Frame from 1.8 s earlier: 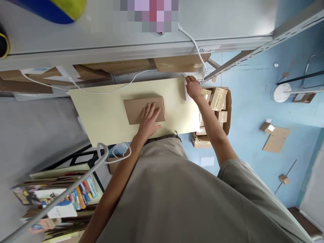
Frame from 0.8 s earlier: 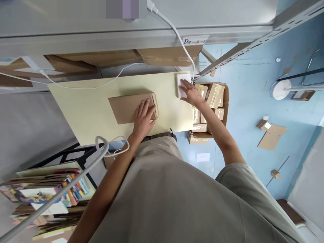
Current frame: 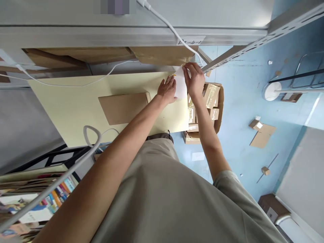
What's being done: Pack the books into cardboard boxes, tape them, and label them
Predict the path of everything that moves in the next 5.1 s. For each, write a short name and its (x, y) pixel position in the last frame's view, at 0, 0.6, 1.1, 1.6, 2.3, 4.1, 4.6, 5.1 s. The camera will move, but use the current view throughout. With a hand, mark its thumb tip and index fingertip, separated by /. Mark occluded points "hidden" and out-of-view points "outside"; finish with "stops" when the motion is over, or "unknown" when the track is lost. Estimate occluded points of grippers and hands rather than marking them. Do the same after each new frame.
white adhesive label: (181, 82) (180, 81) (184, 67) (169, 104) (122, 129) (92, 145) (105, 133) (120, 128)
right hand: (185, 65)/(182, 67) (183, 62)/(180, 65) (193, 61)/(189, 62) (183, 108)/(180, 98) (129, 125)/(138, 122) (80, 158)/(95, 153) (92, 151)/(95, 150) (134, 123)/(139, 124)

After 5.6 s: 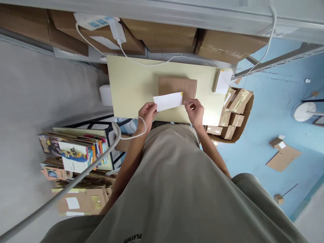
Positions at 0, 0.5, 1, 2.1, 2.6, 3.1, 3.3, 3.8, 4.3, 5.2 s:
small flat cardboard box: (178, 89) (178, 89) (178, 89) (178, 89) (178, 89) (177, 93) (178, 94) (179, 95) stops
white adhesive label: (168, 101) (163, 104) (171, 98) (176, 92) (175, 92) (177, 93) (177, 95) (178, 96) stops
left hand: (158, 103)/(154, 106) (156, 105)/(153, 107) (161, 97)/(159, 98) (166, 90)/(166, 92) unknown
right hand: (184, 101)/(184, 104) (173, 109)/(174, 113) (185, 99)/(185, 103) (189, 94)/(186, 96) (188, 100)/(186, 91) (187, 107)/(185, 98) (187, 104)/(186, 96) (187, 111)/(185, 103) (184, 111)/(183, 102) (179, 101)/(176, 91)

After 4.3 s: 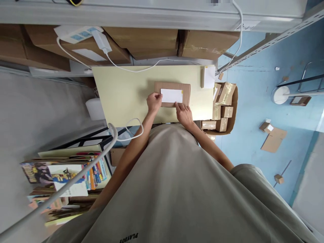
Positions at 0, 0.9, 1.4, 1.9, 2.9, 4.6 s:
small flat cardboard box: (172, 95) (174, 95) (174, 94) (173, 96) (189, 114) (236, 95)
white adhesive label: (172, 96) (171, 95) (172, 95) (173, 95) (188, 114) (236, 95)
left hand: (161, 95)/(162, 97) (160, 95)/(161, 97) (161, 94)/(157, 92) unknown
right hand: (179, 109)/(175, 101) (172, 101)/(167, 92) (169, 99)/(164, 89) (164, 101)/(162, 89) (204, 118)/(202, 113) (236, 106)/(230, 106)

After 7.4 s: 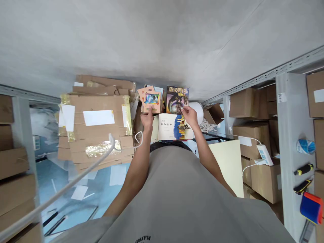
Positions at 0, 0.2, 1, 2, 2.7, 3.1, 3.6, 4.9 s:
small pink picture book: (152, 101) (149, 103) (218, 148) (258, 198) (259, 202) (261, 203) (254, 203) (255, 206)
left hand: (150, 106)/(151, 112) (147, 107)/(147, 112) (210, 142)/(207, 138) (252, 192)/(241, 185) (255, 196)/(244, 186) (252, 201)/(245, 194) (250, 197)/(240, 189) (250, 196)/(243, 189)
right hand: (181, 109)/(181, 108) (177, 108)/(176, 107) (213, 153)/(209, 153) (257, 200)/(245, 192) (260, 207)/(246, 195) (255, 202)/(247, 193) (253, 205)/(243, 197) (254, 209)/(250, 198)

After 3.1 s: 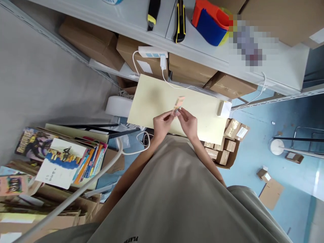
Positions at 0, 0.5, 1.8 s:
small pink picture book: (179, 105) (181, 112) (177, 117)
left hand: (177, 113)/(176, 113) (173, 113)/(172, 114) (167, 115)/(166, 115)
right hand: (178, 111)/(178, 109) (187, 112)/(186, 113) (184, 117)/(185, 108)

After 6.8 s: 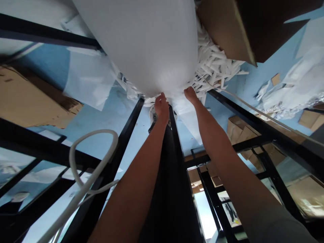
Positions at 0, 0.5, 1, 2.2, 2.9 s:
translucent white foam sheet: (175, 95) (176, 107) (272, 237) hidden outside
right hand: (183, 90)/(184, 92) (170, 113)/(173, 113) unknown

